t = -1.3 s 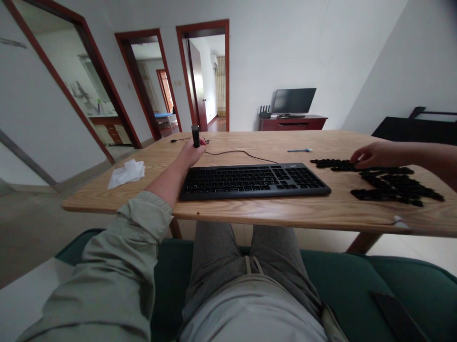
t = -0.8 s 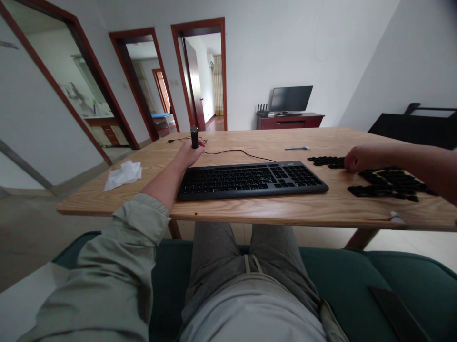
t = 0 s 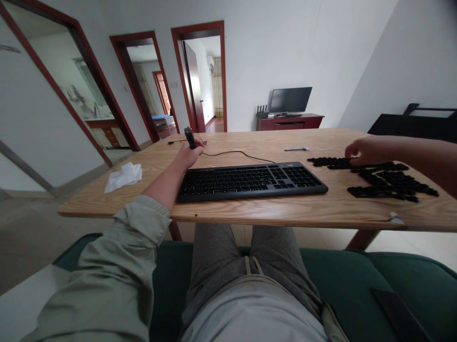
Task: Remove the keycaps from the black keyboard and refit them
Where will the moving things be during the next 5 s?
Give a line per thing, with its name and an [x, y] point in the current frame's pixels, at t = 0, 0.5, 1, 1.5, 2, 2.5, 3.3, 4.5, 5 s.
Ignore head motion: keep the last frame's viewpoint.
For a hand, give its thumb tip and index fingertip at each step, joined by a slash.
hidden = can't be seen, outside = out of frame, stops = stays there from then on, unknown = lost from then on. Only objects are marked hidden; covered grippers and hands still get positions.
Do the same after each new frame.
black keycap puller tool: [190, 138] [205, 139] [227, 148] [227, 151] [226, 150] [219, 150] [231, 161] [221, 175] [226, 154]
left hand: [203, 152]/[203, 148] [211, 152]/[208, 150] [218, 164]/[217, 156] [212, 169]/[213, 168] [210, 170]/[213, 169] [209, 171]/[211, 171] [211, 173]/[214, 172] [209, 173]/[211, 173] [214, 171]/[209, 169]
right hand: [352, 161]/[348, 161] [237, 148]/[236, 146] [217, 144]/[225, 155] [219, 143]/[226, 157] [217, 145]/[225, 158] [210, 150]/[217, 158] [218, 173]/[220, 170] [221, 172]/[220, 169] [218, 156]/[216, 156]

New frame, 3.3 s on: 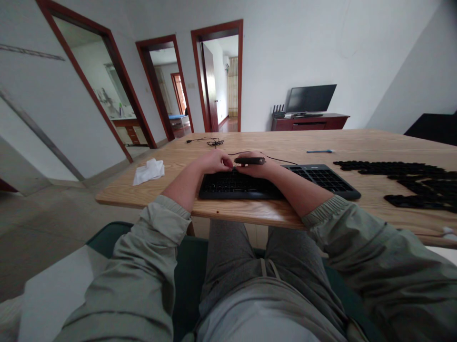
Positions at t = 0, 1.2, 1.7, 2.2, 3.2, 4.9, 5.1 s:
black keycap puller tool: [250, 161] [240, 174] [246, 153] [238, 150] [244, 152] [238, 168] [242, 169]
left hand: [229, 171]/[232, 170] [228, 171]/[229, 171] [232, 170]/[228, 168] [237, 164]/[236, 163] [227, 171]/[228, 171] [231, 169]/[234, 152] [239, 173]/[248, 160]
right hand: [236, 171]/[239, 169] [240, 170]/[239, 168] [239, 155]/[236, 155] [237, 164]/[238, 165] [235, 161]/[232, 157] [235, 167]/[232, 169] [236, 167]/[230, 163]

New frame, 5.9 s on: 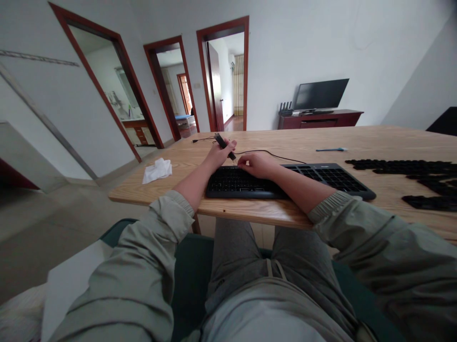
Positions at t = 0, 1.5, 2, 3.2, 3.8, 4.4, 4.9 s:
black keycap puller tool: [225, 146] [226, 145] [216, 137] [209, 136] [210, 136] [211, 136] [224, 122]
black keycap: hidden hidden hidden [388, 174] [409, 174] [403, 175] hidden
left hand: [237, 140]/[232, 147] [236, 138]/[234, 155] [226, 131]/[228, 149] [219, 129]/[220, 146] [221, 130]/[221, 148] [223, 131]/[221, 148] [231, 129]/[227, 130]
right hand: [240, 166]/[239, 168] [238, 169]/[233, 170] [241, 168]/[231, 157] [388, 177]/[389, 177] [415, 172]/[414, 170] [409, 177]/[405, 178] [304, 161]/[302, 163]

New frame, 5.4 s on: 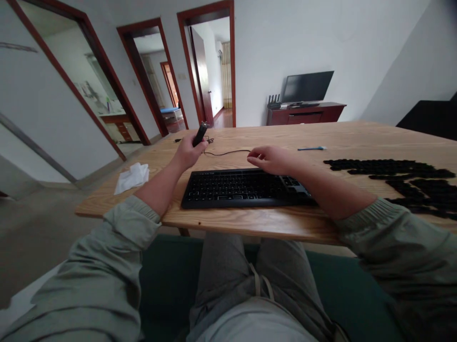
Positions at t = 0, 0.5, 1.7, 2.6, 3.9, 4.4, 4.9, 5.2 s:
black keycap puller tool: [200, 135] [210, 150] [224, 148] [237, 156] [242, 156] [240, 157] [229, 150] [226, 149]
black wired keyboard: [257, 188] [265, 188] [273, 191] stops
left hand: [208, 145]/[204, 145] [215, 157]/[214, 156] [233, 159]/[230, 155] [222, 175]/[222, 173] [229, 172]/[220, 163] [234, 170]/[237, 159] [224, 161]/[225, 156] [223, 160]/[224, 161]
right hand: [248, 161]/[248, 163] [251, 171]/[255, 174] [223, 151]/[225, 155] [230, 160]/[231, 157] [236, 163]/[238, 156] [236, 164]/[234, 158] [231, 177]/[223, 173] [226, 177]/[220, 177]

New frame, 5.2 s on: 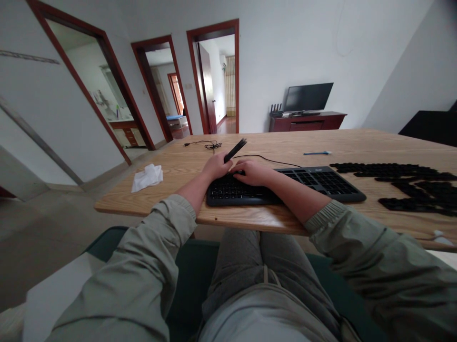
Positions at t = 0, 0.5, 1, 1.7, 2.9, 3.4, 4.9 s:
black keycap puller tool: [235, 150] [231, 148] [225, 143] [201, 133] [212, 135] [234, 151] [242, 159]
black keycap: hidden hidden [235, 171] [240, 171] [360, 174] hidden hidden
left hand: [232, 161]/[233, 161] [234, 160]/[229, 164] [230, 156]/[227, 160] [214, 141]/[212, 152] [221, 147]/[217, 154] [230, 163]/[232, 157] [223, 174]/[225, 173]
right hand: [235, 176]/[230, 177] [234, 174]/[229, 176] [234, 175]/[229, 175] [241, 174]/[235, 173] [369, 171]/[366, 168] [234, 154]/[236, 146] [232, 160]/[237, 162]

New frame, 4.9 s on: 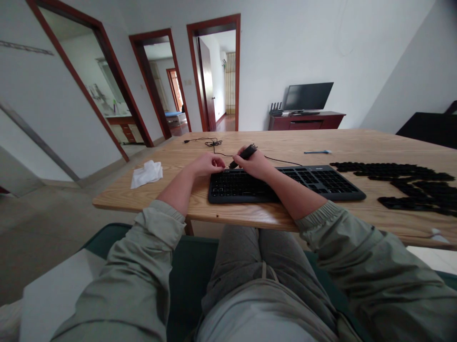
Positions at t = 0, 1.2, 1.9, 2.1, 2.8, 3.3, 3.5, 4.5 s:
black keycap puller tool: [243, 156] [235, 150] [237, 152] [234, 153] [228, 154] [226, 163] [235, 167] [241, 167]
left hand: [224, 172]/[225, 170] [240, 163]/[233, 166] [240, 162]/[233, 167] [237, 163]/[231, 167] [236, 164]/[231, 167] [231, 172]/[226, 172] stops
right hand: [233, 157]/[238, 159] [242, 170]/[240, 171] [241, 170]/[239, 171] stops

